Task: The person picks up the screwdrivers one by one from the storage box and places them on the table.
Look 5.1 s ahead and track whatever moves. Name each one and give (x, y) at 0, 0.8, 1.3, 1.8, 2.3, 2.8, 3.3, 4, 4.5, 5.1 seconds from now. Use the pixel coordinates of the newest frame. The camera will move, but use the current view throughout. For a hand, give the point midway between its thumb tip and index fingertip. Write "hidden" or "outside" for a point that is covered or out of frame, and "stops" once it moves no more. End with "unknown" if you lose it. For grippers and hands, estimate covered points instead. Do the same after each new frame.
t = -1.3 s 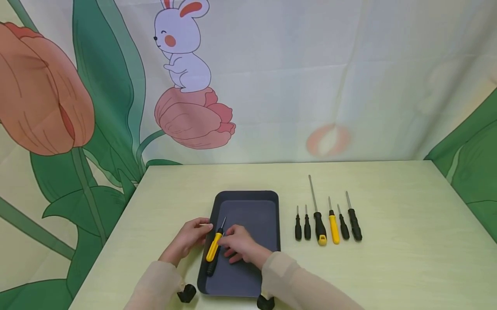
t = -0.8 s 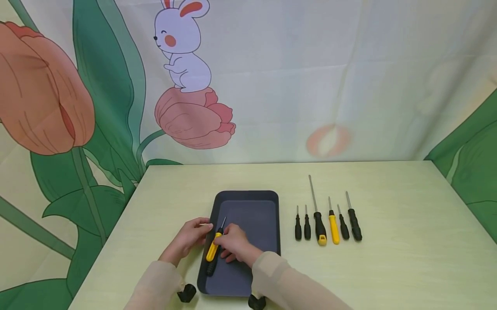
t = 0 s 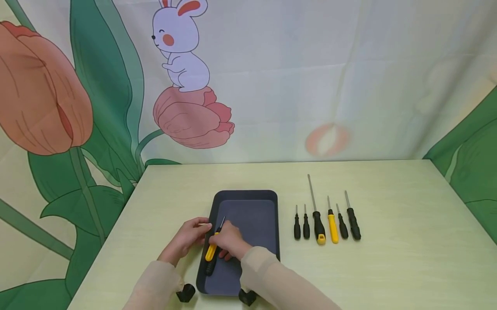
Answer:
yellow-handled screwdriver: (215, 239) (215, 239) (217, 240) (220, 242) (222, 242) (224, 237) (229, 226) (245, 214) (258, 208) (274, 203)
right hand: (215, 227) (215, 226) (216, 225) (216, 228) (218, 225) (219, 223) (223, 212) (237, 202) (248, 195) (262, 192)

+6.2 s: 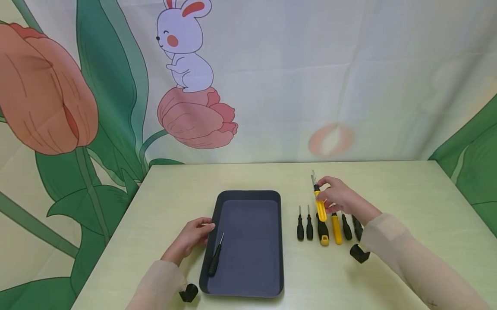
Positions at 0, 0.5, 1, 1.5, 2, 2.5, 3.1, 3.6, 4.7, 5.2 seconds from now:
yellow-handled screwdriver: (319, 199) (334, 201) (347, 202) (358, 206) (365, 212) (368, 218) stops
right hand: (303, 188) (316, 189) (327, 191) (337, 194) (344, 201) (346, 206) (347, 209) (347, 210) (349, 203) (342, 198)

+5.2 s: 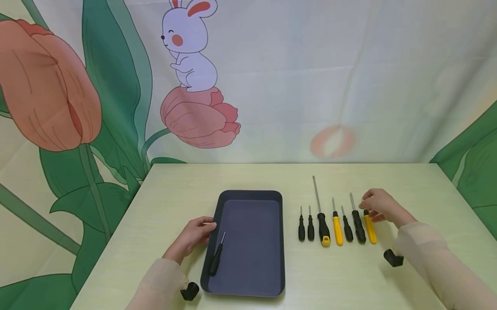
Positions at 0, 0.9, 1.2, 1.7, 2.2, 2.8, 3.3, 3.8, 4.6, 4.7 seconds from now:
right hand: (343, 199) (317, 195) (309, 198) (296, 204) (281, 211) (264, 218) (250, 221) (238, 225) (227, 228) (226, 228)

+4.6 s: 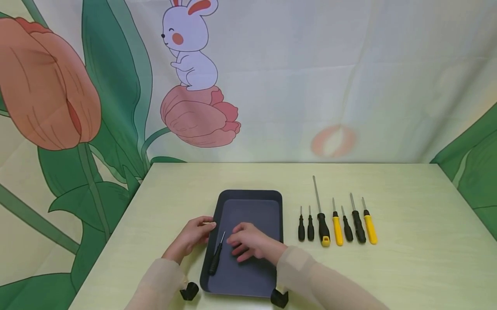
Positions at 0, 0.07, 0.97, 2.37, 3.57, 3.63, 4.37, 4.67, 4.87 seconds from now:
small black screwdriver: (217, 255) (217, 255) (217, 255) (211, 269) (227, 251) (228, 249) (245, 234) (253, 226) (259, 223)
right hand: (226, 228) (226, 228) (218, 232) (210, 249) (222, 234) (223, 233) (237, 219) (244, 213) (249, 209)

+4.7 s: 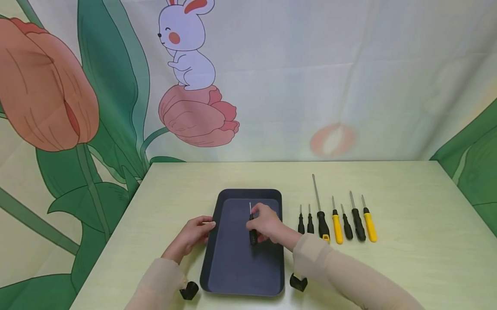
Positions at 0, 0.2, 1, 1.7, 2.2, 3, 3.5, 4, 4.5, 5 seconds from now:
small black screwdriver: (252, 226) (259, 222) (284, 209) (309, 205) (322, 203) (346, 200) (361, 203) (370, 208) (376, 214) (378, 220)
right hand: (244, 212) (249, 209) (272, 198) (294, 194) (306, 192) (327, 190) (340, 195) (348, 199) (354, 204) (356, 210)

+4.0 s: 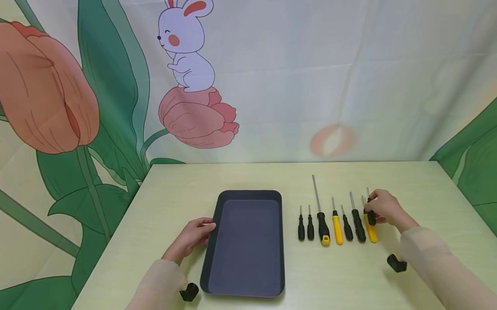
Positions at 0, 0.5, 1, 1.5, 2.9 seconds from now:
small black screwdriver: (370, 208) (376, 215) (378, 221) stops
right hand: (348, 200) (354, 205) (356, 210) stops

